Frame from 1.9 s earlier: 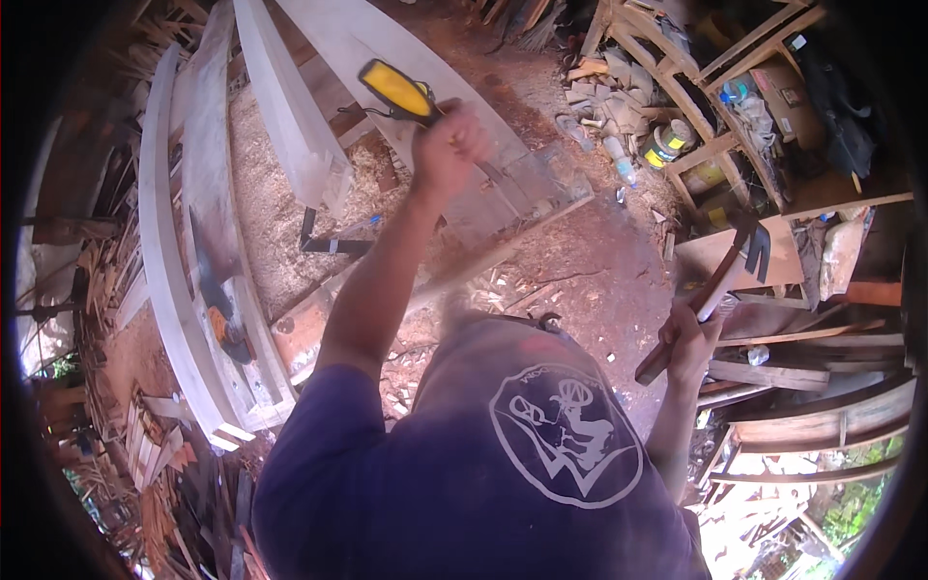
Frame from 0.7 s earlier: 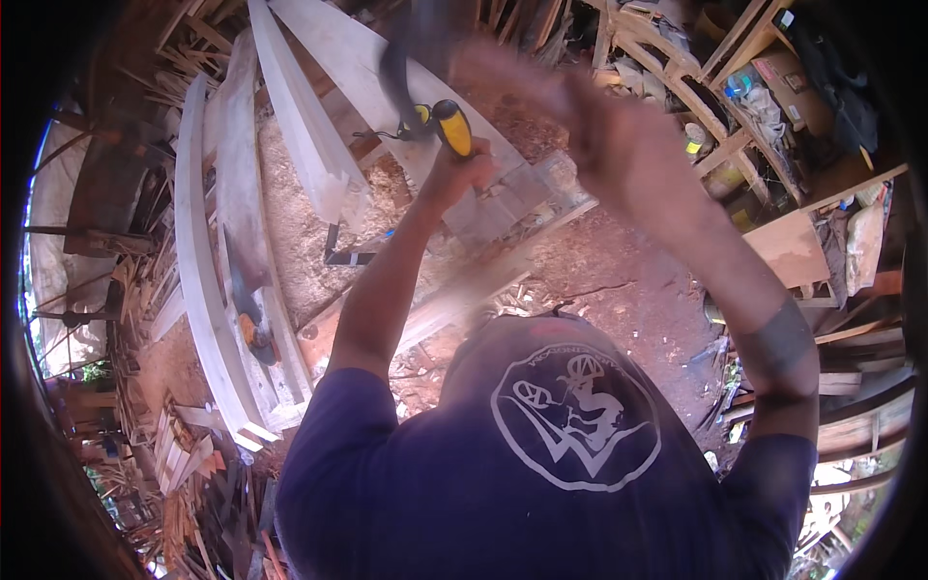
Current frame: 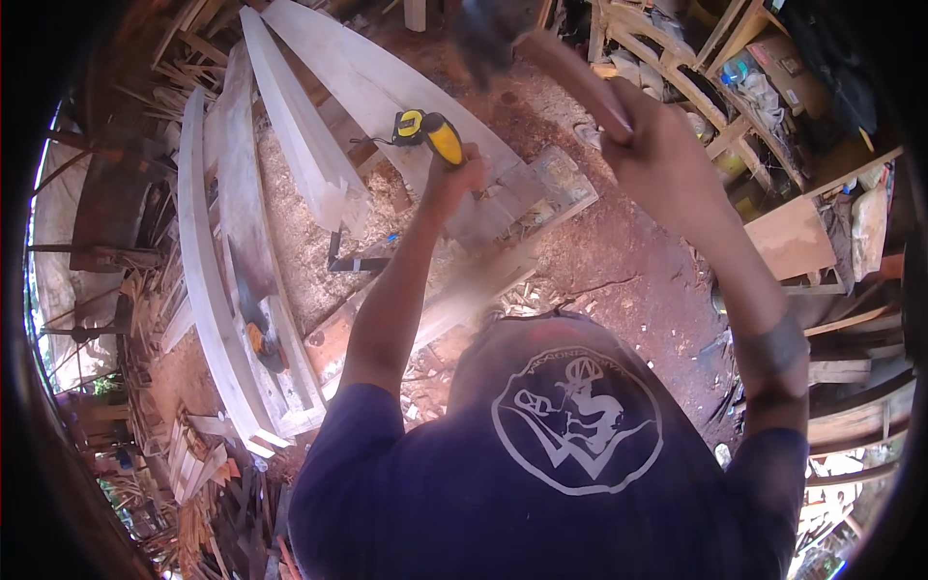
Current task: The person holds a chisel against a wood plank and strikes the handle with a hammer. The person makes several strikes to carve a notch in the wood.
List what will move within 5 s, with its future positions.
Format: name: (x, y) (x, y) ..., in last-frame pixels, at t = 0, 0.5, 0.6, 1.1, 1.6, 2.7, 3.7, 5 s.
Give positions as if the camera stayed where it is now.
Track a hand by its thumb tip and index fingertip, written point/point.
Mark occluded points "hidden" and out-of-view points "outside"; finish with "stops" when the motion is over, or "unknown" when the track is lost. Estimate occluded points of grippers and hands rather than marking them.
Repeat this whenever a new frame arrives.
chisel with yellow and black handle: (455, 157) (435, 169) (367, 173) (446, 151) (454, 151) (459, 155) (515, 133) (476, 138)
claw hammer with wooden handle: (563, 70) (659, 151) (665, 159) (655, 171) (679, 137) (507, 128) (730, 179) (523, 79)
left hand: (485, 165)/(467, 176) (468, 152)/(456, 172) (423, 150)/(411, 175) (480, 143)/(461, 166) (491, 146)/(474, 168) (492, 153)/(473, 172) (533, 138)/(516, 152) (508, 140)/(489, 158)
right hand: (612, 141)/(608, 121) (638, 194)/(650, 193) (638, 202)/(655, 203) (632, 217)/(647, 220) (624, 35)/(633, 39) (582, 154)/(573, 130) (697, 209)/(711, 217) (593, 97)/(599, 85)

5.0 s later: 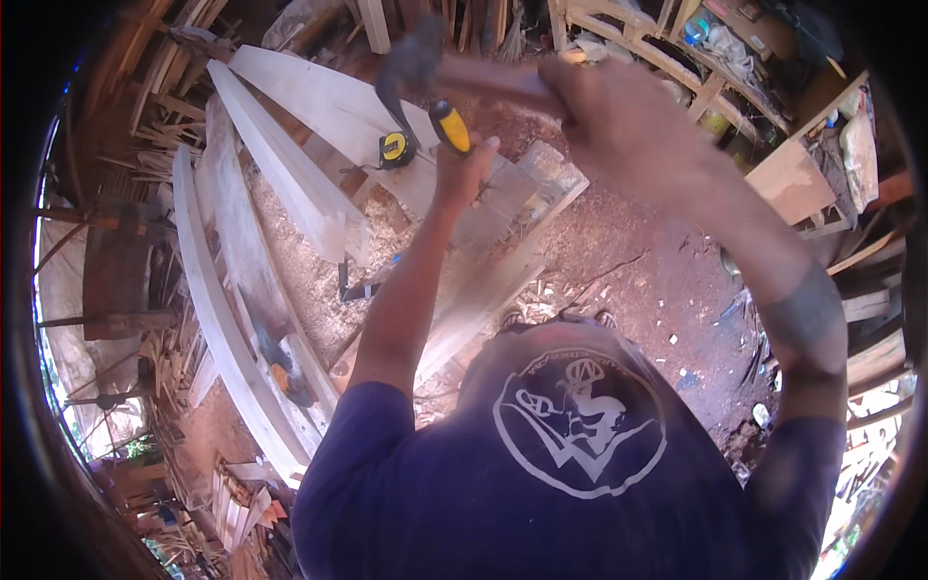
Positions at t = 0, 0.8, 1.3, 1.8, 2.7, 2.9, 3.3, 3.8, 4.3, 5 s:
chisel with yellow and black handle: (461, 145) (444, 187) (414, 163) (438, 155) (453, 151) (450, 154) (457, 152) (457, 153) (494, 124) (434, 112)
claw hammer with wooden handle: (490, 80) (704, 140) (739, 183) (695, 167) outside (471, 54) (500, 88) (496, 85) (720, 180) (735, 222)
left hand: (492, 141)/(478, 162) (479, 164)/(468, 186) (448, 144)/(435, 169) (468, 137)/(452, 163) (485, 140)/(470, 163) (484, 142)/(471, 164) (487, 138)/(470, 162) (485, 146)/(468, 168) (515, 133)/(497, 144) (465, 98)/(446, 133)
right hand: (560, 84)/(563, 71) (688, 178)/(692, 164) (709, 209)/(719, 211) (672, 199)/(685, 203) (566, 64)/(567, 34) (569, 78)/(569, 65) (557, 102)/(549, 69) (573, 144)/(567, 111) (697, 211)/(708, 211) (702, 244)/(714, 248)

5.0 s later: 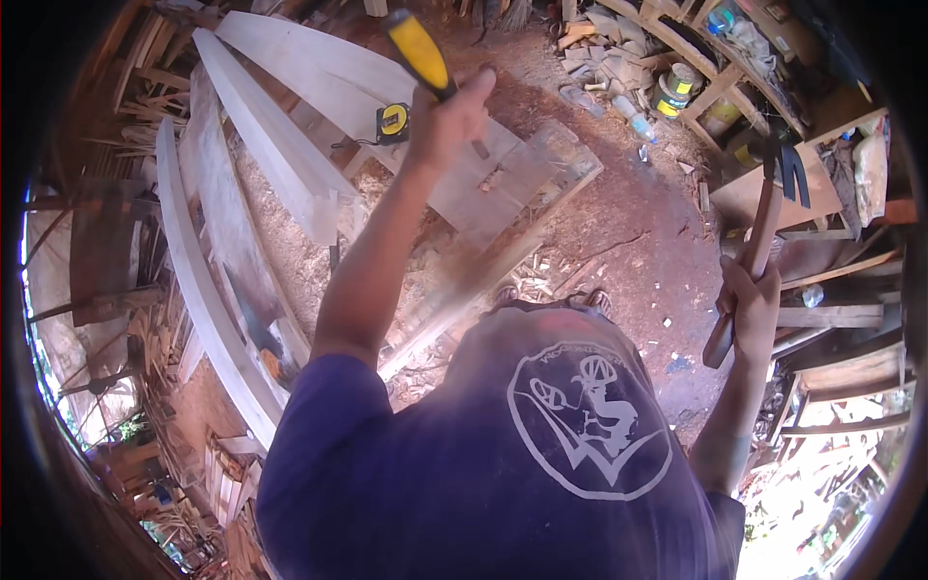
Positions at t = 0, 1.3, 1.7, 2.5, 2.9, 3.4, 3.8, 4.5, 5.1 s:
chisel with yellow and black handle: (442, 87) (453, 141) (459, 146) (513, 130) (528, 124) (404, 96) (499, 121) (490, 103) (504, 114)
claw hammer with wooden handle: (761, 239) (467, 19) (508, 115) (695, 320) (676, 399) (646, 368) (627, 388) (629, 363) (633, 341)
left hand: (480, 73)/(456, 112) (485, 129)/(470, 155) (491, 145)/(473, 168) (532, 142)/(512, 156) (543, 144)/(520, 158) (443, 99)/(423, 115) (536, 140)/(514, 142) (529, 106)/(495, 127) (541, 126)/(508, 140)
right hand: (725, 257)/(736, 262) (600, 69)/(583, 44) (592, 137)/(585, 107) (654, 333)/(663, 345) (645, 392)/(645, 404) (617, 365)/(622, 377) (600, 382)/(605, 391) (600, 361)/(605, 373) (599, 346)/(604, 358)

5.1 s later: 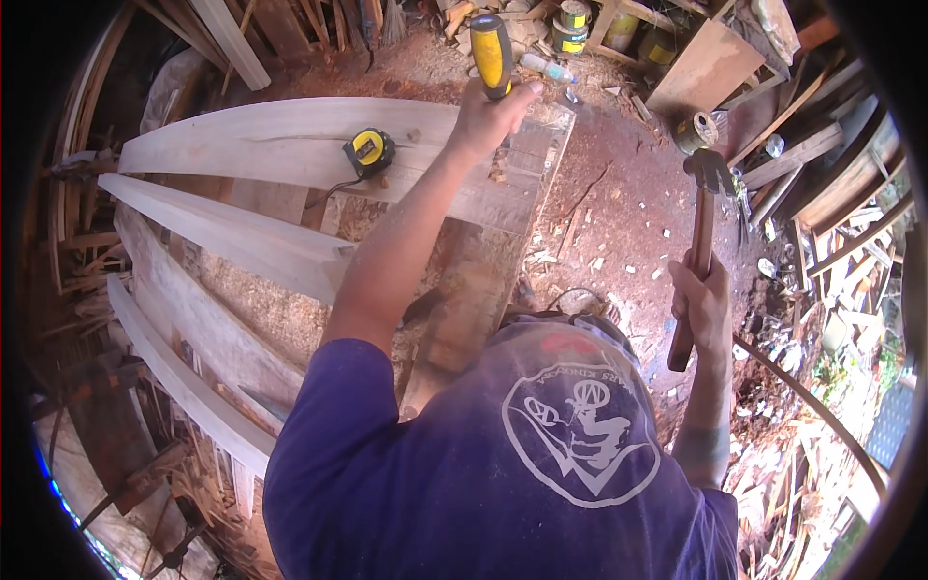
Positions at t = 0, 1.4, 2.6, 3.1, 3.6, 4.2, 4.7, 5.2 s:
chisel with yellow and black handle: (496, 90) (512, 99) (499, 100) (503, 101) (507, 94) (606, 101) (526, 79) (526, 89)
claw hammer with wooden handle: (700, 244) (688, 203) hidden (770, 74) (757, 96) (790, 232) (773, 252) (770, 251)
left hand: (536, 88)/(511, 113) (548, 100)/(525, 124) (544, 101)/(529, 120) (534, 106)/(515, 127) (548, 88)/(531, 107) (617, 123)/(589, 116) (571, 69)/(541, 83) (570, 84)/(545, 96)
right hand: (676, 262)/(684, 272) (666, 226)/(676, 231) unknown

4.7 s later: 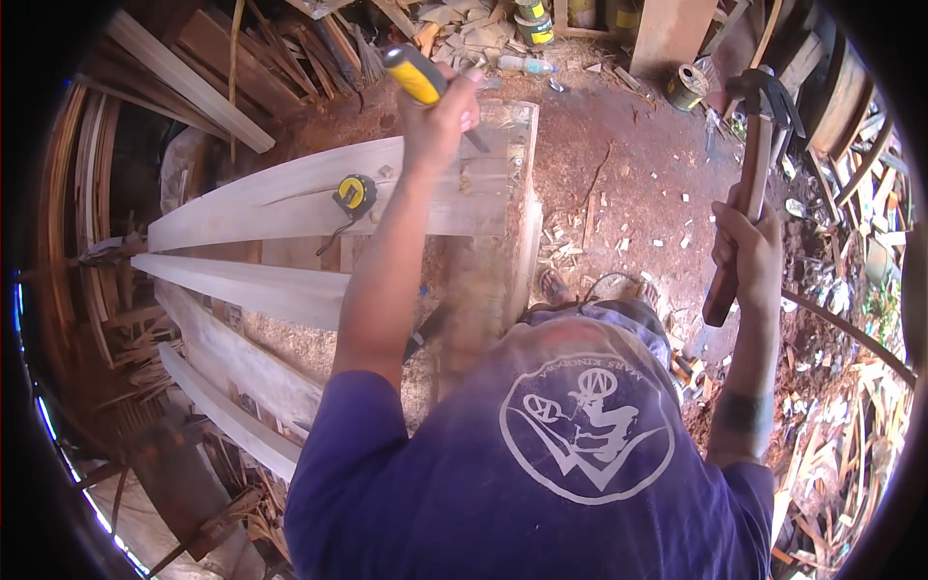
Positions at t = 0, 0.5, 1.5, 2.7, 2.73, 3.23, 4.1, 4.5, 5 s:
chisel with yellow and black handle: (436, 99) (450, 104) (489, 100) (489, 111) (490, 111) (485, 135) (479, 103) (493, 103) (495, 106)
claw hammer with wooden handle: (753, 181) (747, 181) (803, 94) (677, 85) (703, 87) (725, 143) (744, 171) (808, 125) (783, 125)
left hand: (473, 73)/(452, 97) (489, 85)/(469, 105) (524, 89)/(507, 112) (523, 113)/(505, 127) (523, 115)/(506, 129) (507, 129)/(499, 134) (518, 97)/(502, 111) (524, 103)/(507, 121) (526, 107)/(507, 126)
right hand: (721, 204)/(730, 210) (715, 209)/(724, 211) (776, 59)/(776, 81) (681, 130)/(680, 105) (692, 131)/(694, 111) (693, 167)/(708, 170) (712, 184)/(724, 190) (765, 94)/(768, 99) (727, 48)/(730, 51)

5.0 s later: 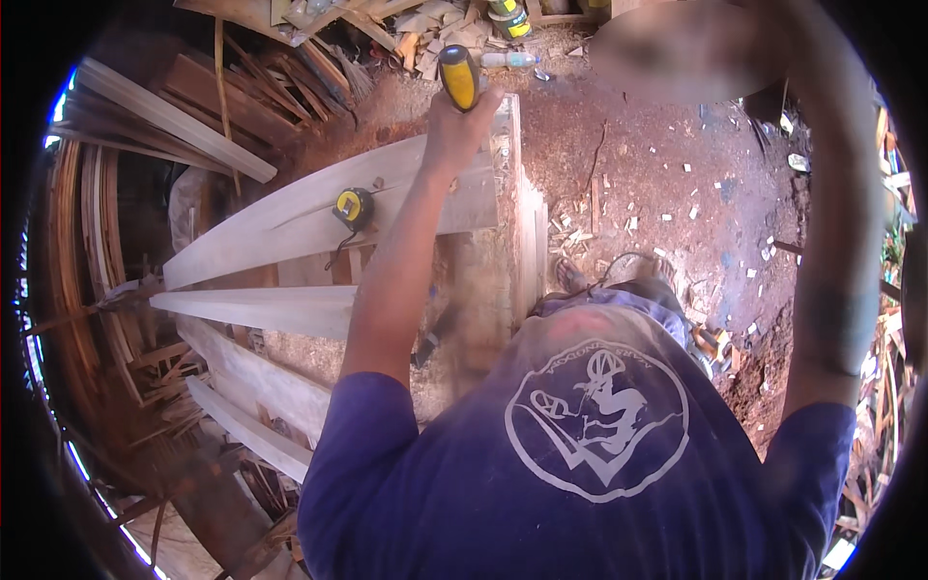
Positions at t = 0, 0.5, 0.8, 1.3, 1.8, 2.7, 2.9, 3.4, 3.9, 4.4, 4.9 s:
chisel with yellow and black handle: (463, 103) (459, 109) (462, 117) (467, 122) (292, 266) (412, 320) (461, 323) (460, 331) (447, 336) (466, 345) (457, 425)
claw hammer with wooden handle: (732, 51) (606, 46) (554, 54) (656, 188) (593, 112) (552, 125) (475, 31) (487, 52) (461, 48) (531, 155) (421, 361)
left hand: (493, 98)/(478, 120) (495, 100)/(479, 118) (495, 110)/(479, 125) (503, 115)/(486, 127) (283, 233)/(306, 247) (398, 288)/(412, 303) (445, 298)/(458, 310) (451, 300)/(463, 315) (441, 304)/(453, 319) (459, 317)/(475, 329) (446, 411)/(452, 418)

